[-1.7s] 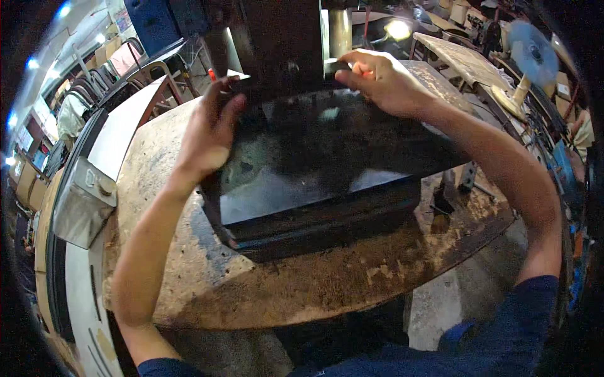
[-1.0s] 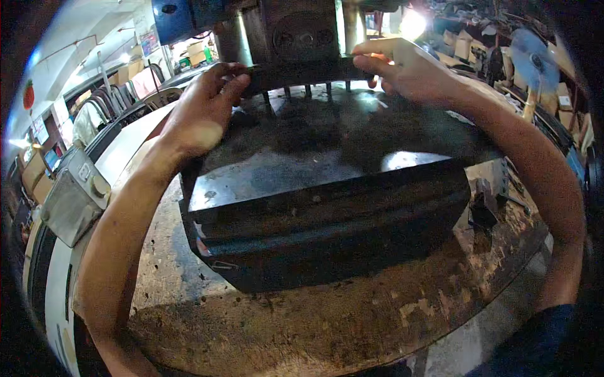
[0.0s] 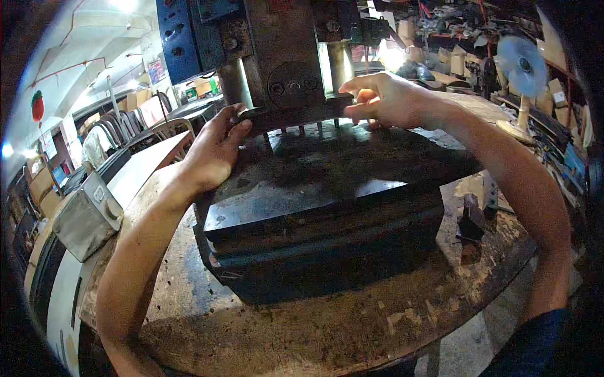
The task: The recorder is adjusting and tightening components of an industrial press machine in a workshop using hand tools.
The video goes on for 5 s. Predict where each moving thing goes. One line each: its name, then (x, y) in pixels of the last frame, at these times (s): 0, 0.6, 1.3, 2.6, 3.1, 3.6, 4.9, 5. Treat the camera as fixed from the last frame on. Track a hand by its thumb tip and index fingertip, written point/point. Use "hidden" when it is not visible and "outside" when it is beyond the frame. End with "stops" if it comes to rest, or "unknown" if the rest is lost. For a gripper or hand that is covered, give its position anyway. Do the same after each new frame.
dark punch bar with pins: (296, 115) (290, 135) (291, 144) (295, 119) (277, 129) (280, 127) (283, 122) (285, 120)
silver hex key: hidden (501, 194) (501, 194) (509, 203) (453, 177) (297, 131) (288, 109) (292, 110)
left hand: (247, 122)/(243, 113) (255, 155)/(251, 142) (269, 167)/(269, 153) (260, 157)/(265, 146) (263, 161)/(264, 148) (270, 162)/(273, 150) (270, 160)/(273, 146) (270, 159)/(271, 145)
right hand: (346, 112)/(345, 95) (399, 133)/(396, 118) (513, 218)/(511, 207) (502, 215)/(506, 211) (415, 188)/(416, 211) (313, 166)/(324, 179) (295, 140)/(298, 156) (307, 141)/(299, 158)

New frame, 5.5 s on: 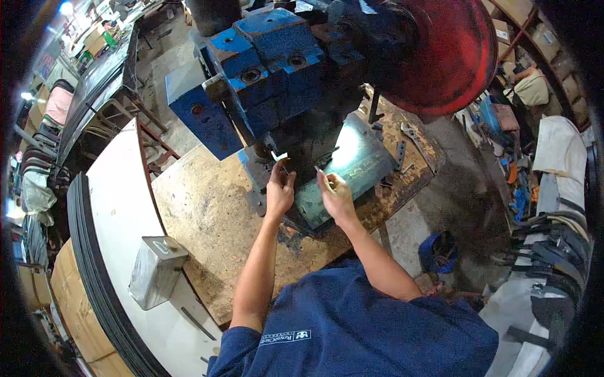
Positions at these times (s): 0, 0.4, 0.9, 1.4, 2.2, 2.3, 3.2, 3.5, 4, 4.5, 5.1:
silver hex key: (322, 174) (324, 175) (320, 176) (322, 177) (330, 169) stops
thin metal rod tool: (408, 168) (408, 168) (408, 168) (408, 168) (408, 168) (408, 168) (408, 168) (407, 169) (359, 168) (354, 170) (344, 172)
left hand: (293, 173)/(285, 160) (305, 180)/(302, 180) (323, 172)/(329, 177) (326, 178)/(331, 184) (331, 163)/(341, 167) (330, 163)/(340, 166) (328, 163)/(336, 167) stops
right hand: (321, 174)/(322, 187) (333, 173)/(321, 181) (328, 187)/(335, 191) (331, 190)/(333, 192) (340, 174)/(335, 180) (340, 174)/(339, 182) (408, 173)/(406, 167) (412, 171)/(411, 167) (362, 172)/(358, 169) (358, 172)/(351, 167) (343, 178)/(339, 172)

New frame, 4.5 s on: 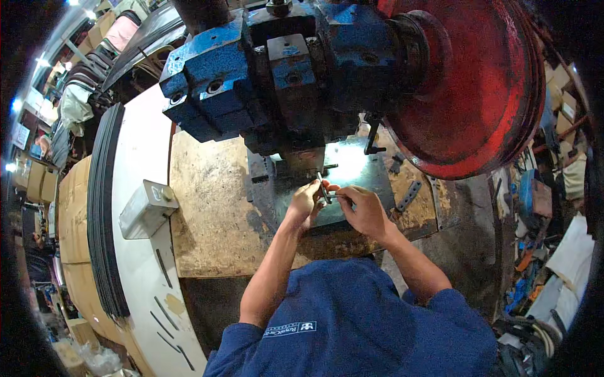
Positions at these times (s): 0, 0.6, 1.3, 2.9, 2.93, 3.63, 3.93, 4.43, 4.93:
thin metal rod tool: (334, 196) (325, 194) (315, 199) (314, 200) (314, 199) hidden hidden hidden hidden
left hand: (316, 181)/(327, 184) (318, 179)/(330, 185) (323, 200)/(312, 203) (316, 206)/(312, 206) (317, 205)/(313, 206) (315, 205)/(310, 203) (315, 207)/(311, 205) (317, 210)/(308, 206) (318, 206)/(313, 204)
right hand: (343, 199)/(338, 191) (327, 198)/(328, 191) (322, 191)/(323, 193) (309, 192)/(313, 199) (310, 192)/(313, 199) (309, 190)/(312, 191) (309, 187)/(308, 195) (312, 187)/(308, 197) (318, 184)/(315, 187)

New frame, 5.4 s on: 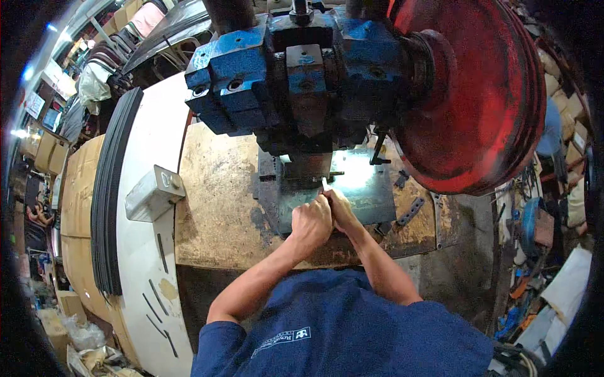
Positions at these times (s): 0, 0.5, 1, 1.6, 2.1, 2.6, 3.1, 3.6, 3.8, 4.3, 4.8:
silver hex key: (326, 186) (307, 188) (312, 187) (310, 186) (309, 186) (307, 185) (308, 185) (307, 185) (308, 186) (309, 188) (420, 218)
left hand: (323, 209)/(320, 205) (316, 218)/(312, 204) (315, 213)/(320, 197) (316, 209)/(320, 203) (314, 208)/(314, 203) (312, 206)/(309, 208) (310, 208)/(305, 212) (310, 210)/(301, 213) (308, 211)/(299, 212) (307, 212)/(300, 212) (291, 215)/(290, 214)
right hand: (324, 194)/(319, 196) (314, 203)/(321, 199) (315, 208)/(325, 196) (317, 191)/(325, 193) (312, 193)/(320, 197) (308, 194)/(317, 196) (310, 195)/(316, 197) (308, 196)/(311, 198) (305, 196)/(309, 199) (307, 194)/(314, 196) (405, 222)/(406, 224)

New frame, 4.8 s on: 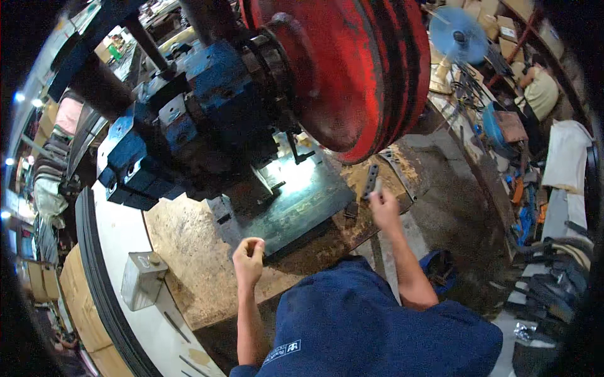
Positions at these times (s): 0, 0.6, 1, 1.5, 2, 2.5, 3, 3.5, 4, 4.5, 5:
red press flywheel: (344, 61) (344, 61) (354, 57) (356, 64) (345, 96) (349, 81) (345, 71) (340, 59) stops
left hand: (260, 242)/(259, 242) (246, 204)/(236, 194) (249, 204)/(237, 193) (244, 202)/(225, 188) (237, 205)/(225, 192) (246, 207)/(238, 206) (268, 198)/(257, 194) (261, 193)/(256, 195) (230, 232)/(226, 230) (228, 240)/(207, 239) (248, 236)/(225, 227)
right hand: (368, 196)/(371, 198) (399, 147)/(399, 141) outside (406, 128)/(400, 103) (396, 44)/(379, 32) outside (370, 142)/(372, 123) (347, 179)/(341, 178) (330, 205)/(330, 201) (328, 189)/(335, 170) (330, 201)/(337, 183)

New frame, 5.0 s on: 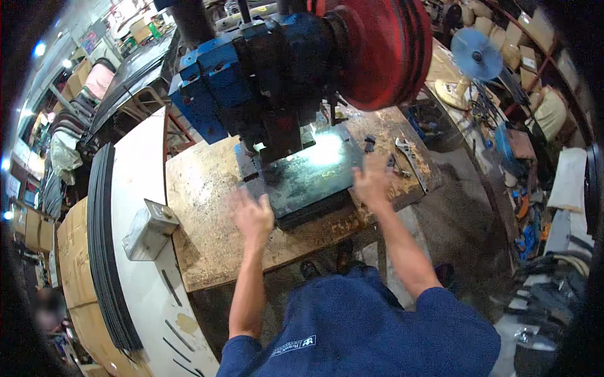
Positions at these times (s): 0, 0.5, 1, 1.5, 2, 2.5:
left hand: (269, 196)/(247, 185) (283, 232)/(273, 220) (288, 184)/(279, 181) (284, 194)/(284, 190) (323, 200)/(321, 202) (453, 157)/(449, 163)
right hand: (349, 174)/(356, 160) (423, 164)/(424, 167) (411, 201)/(409, 201) (362, 9)/(365, 18) (404, 141)/(406, 132) (469, 159)/(468, 161)

